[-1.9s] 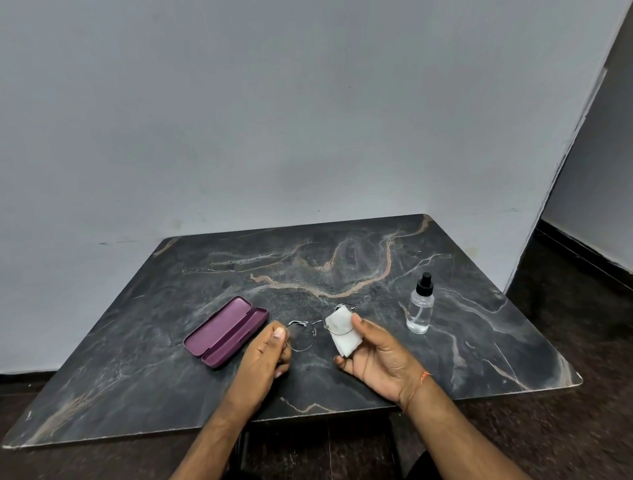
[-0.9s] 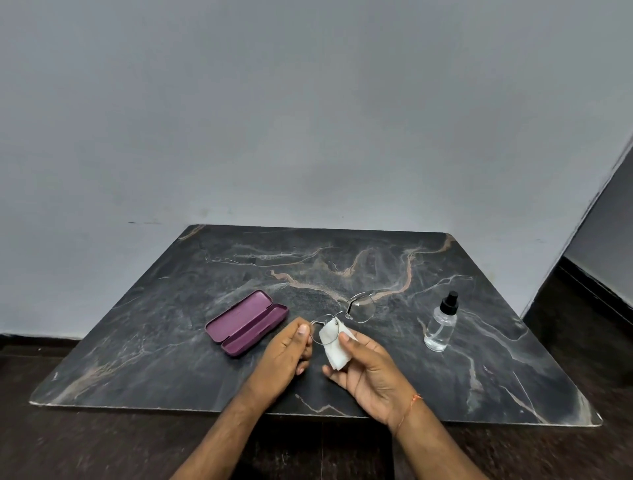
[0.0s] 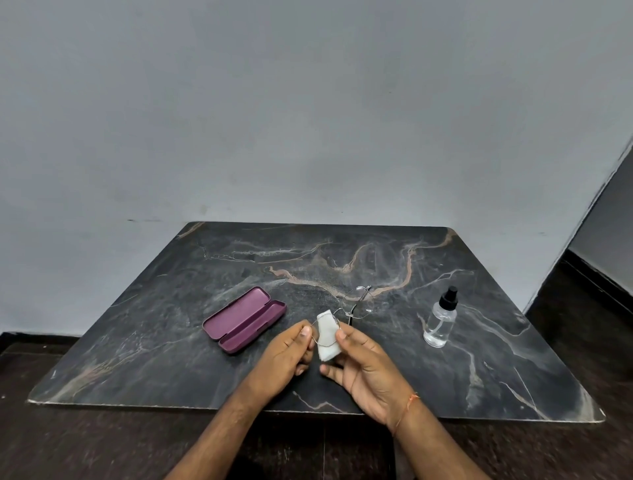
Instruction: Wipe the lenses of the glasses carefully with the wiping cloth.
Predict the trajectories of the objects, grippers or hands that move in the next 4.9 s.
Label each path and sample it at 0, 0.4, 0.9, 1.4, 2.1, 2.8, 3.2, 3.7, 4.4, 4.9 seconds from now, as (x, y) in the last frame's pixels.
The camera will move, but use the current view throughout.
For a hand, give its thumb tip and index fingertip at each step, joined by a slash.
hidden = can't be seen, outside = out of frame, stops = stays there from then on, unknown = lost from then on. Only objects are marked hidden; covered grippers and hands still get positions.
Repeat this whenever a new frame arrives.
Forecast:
white wiping cloth: (328, 336) (330, 346) (327, 343) (327, 344) (331, 345) (391, 322) (377, 308) (376, 310) (358, 318) (362, 322)
left hand: (310, 328)/(311, 349) (308, 326)/(311, 348) (312, 327)/(312, 350) (311, 328)/(309, 352) (310, 327)/(309, 350) (313, 330)/(316, 349) (318, 334)/(316, 354) (320, 336)/(318, 356) (324, 338)/(318, 357) (320, 334)/(317, 354)
right hand: (332, 334)/(318, 326) (328, 340)/(316, 338) (332, 337)/(313, 339) (330, 335)/(312, 336) (329, 336)/(314, 334) (392, 323)/(391, 311) (373, 322)/(372, 301) (372, 324)/(369, 302) (359, 331)/(353, 313) (362, 332)/(358, 322)

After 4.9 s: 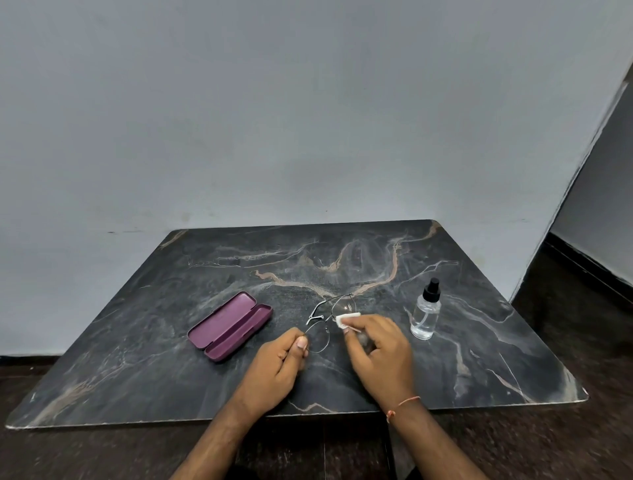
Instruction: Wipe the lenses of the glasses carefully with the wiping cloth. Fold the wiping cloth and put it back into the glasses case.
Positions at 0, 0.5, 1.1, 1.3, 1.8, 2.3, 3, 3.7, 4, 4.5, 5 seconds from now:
thin metal-framed glasses: (330, 320) (333, 322) (330, 326) (331, 325) (334, 324) (333, 327) (343, 328) (358, 355) (356, 357) (331, 362) (331, 362)
white wiping cloth: (347, 320) (358, 320) (351, 322) (355, 320) (356, 319) (348, 319) (386, 329) (400, 341) (396, 341) (349, 353) (289, 375)
left hand: (305, 335)/(303, 355) (303, 334)/(304, 355) (302, 334)/(302, 358) (302, 333)/(300, 358) (303, 332)/(300, 358) (305, 334)/(302, 359) (311, 341)/(313, 359) (324, 359)/(323, 360) (324, 360)/(326, 352) (340, 397)/(333, 352) (276, 388)/(290, 365)
right hand: (348, 329)/(342, 320) (367, 320)/(368, 311) (362, 320)/(361, 310) (362, 322)/(371, 310) (361, 322)/(364, 306) (359, 322)/(356, 299) (375, 332)/(391, 310) (390, 348)/(404, 323) (388, 348)/(402, 321) (350, 360)/(355, 332) (290, 404)/(281, 362)

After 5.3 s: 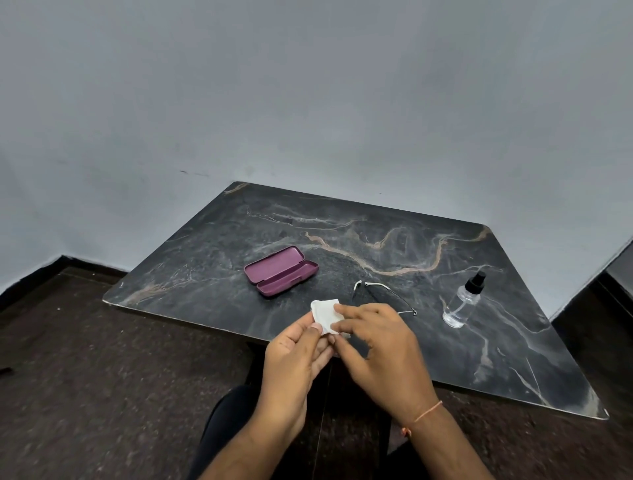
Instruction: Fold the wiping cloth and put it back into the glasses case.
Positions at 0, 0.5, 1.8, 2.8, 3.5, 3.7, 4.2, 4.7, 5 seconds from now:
white wiping cloth: (326, 316) (319, 321) (318, 323) (334, 319) (321, 307) (328, 318) (327, 327) (325, 330) (322, 328)
left hand: (317, 325)/(331, 311) (309, 326)/(328, 308) (307, 312)/(320, 315) (334, 329)/(345, 322) (309, 309)/(313, 298) (314, 307)/(329, 297) (305, 301)/(310, 291) (295, 301)/(307, 296) (292, 298)/(303, 296)
right hand: (336, 339)/(333, 328) (334, 325)/(330, 324) (325, 348)/(317, 319) (346, 321)/(343, 302) (371, 318)/(353, 310) (338, 312)/(331, 298) (329, 327)/(328, 328) (337, 323)/(326, 326) (337, 322)/(326, 325)

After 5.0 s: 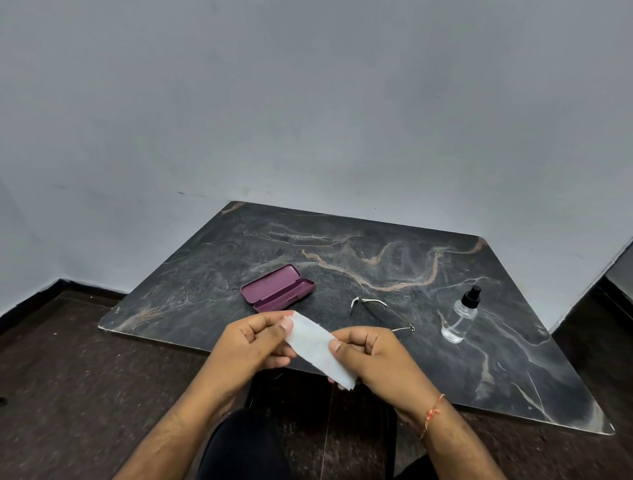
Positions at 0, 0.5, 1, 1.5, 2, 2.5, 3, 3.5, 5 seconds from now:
white wiping cloth: (318, 349) (306, 343) (302, 345) (303, 340) (303, 351) (297, 344) (291, 292) (279, 279) (278, 292)
left hand: (288, 319)/(298, 316) (303, 338)/(305, 312) (296, 326)/(300, 312) (291, 306)/(292, 310) (300, 333)/(294, 312) (288, 318)/(285, 305) (268, 288)/(264, 291) (264, 289)/(255, 296) (260, 314)/(262, 313)
right hand: (333, 342)/(323, 346) (312, 335)/(311, 322) (310, 325)/(312, 322) (312, 311)/(313, 309) (313, 332)/(313, 321) (303, 354)/(309, 351) (322, 293)/(324, 291) (306, 272)/(308, 271) (308, 291)/(305, 283)

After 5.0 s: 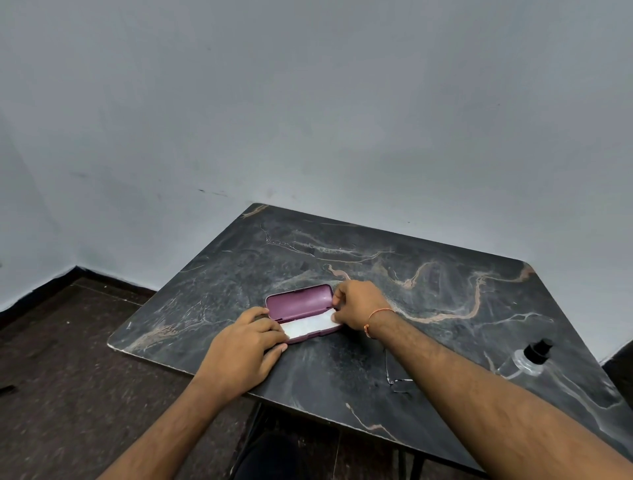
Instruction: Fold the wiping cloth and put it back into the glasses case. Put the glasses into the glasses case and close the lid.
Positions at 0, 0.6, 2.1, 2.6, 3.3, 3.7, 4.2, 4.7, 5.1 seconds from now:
thin metal-framed glasses: (399, 376) (399, 376) (422, 380) (418, 384) (419, 397) (421, 395) (429, 381) (410, 378) (406, 378)
white wiping cloth: (309, 325) (322, 327) stops
purple glasses case: (303, 313) (306, 314) (316, 318) (316, 318) (316, 318) (307, 315) (382, 347) (408, 367) (410, 367)
left hand: (286, 346)/(287, 344) (284, 344)/(287, 332) (389, 375)/(393, 359) (383, 377)/(391, 374) (333, 335)/(336, 331) (268, 309)/(269, 314) (336, 324)/(339, 332) (361, 342)/(363, 347) (363, 341)/(366, 344)
right hand: (338, 318)/(335, 309) (344, 317)/(348, 300) (458, 386)/(456, 379) (456, 392)/(455, 387) (458, 397)/(454, 389) (463, 395)/(458, 387) (472, 391)/(468, 382) (450, 376)/(447, 368) (443, 380)/(439, 378)

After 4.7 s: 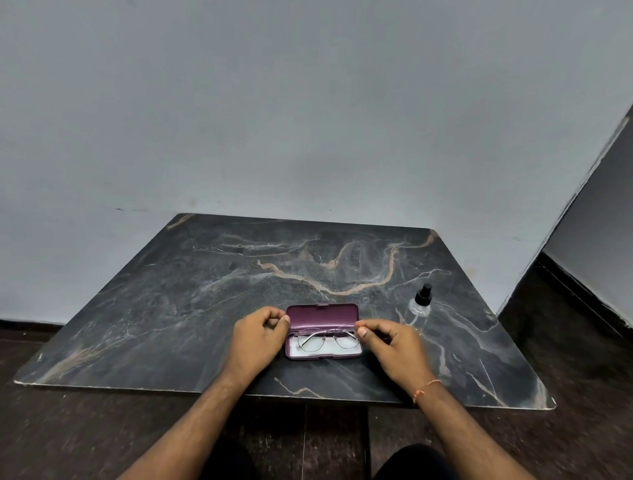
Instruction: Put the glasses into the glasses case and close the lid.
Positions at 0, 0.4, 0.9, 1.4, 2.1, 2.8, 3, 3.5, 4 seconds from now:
purple glasses case: (323, 332) (324, 331) (325, 332) (329, 336) (333, 341) (332, 343) (332, 342) (323, 320) (324, 321)
left hand: (285, 321)/(287, 325) (286, 319)/(289, 321) (290, 318)/(291, 317) (290, 328)/(296, 321) (295, 337)/(298, 333) (301, 351)/(299, 333) (301, 350)/(300, 331) (299, 330)/(297, 310) (299, 330)/(294, 305)
right hand: (361, 332)/(356, 325) (355, 337)/(351, 335) (357, 339)/(353, 334) (357, 334)/(354, 312) (357, 357)/(356, 338) (356, 360)/(360, 330) (356, 357)/(361, 327) (343, 333)/(349, 307) (342, 333)/(352, 304)

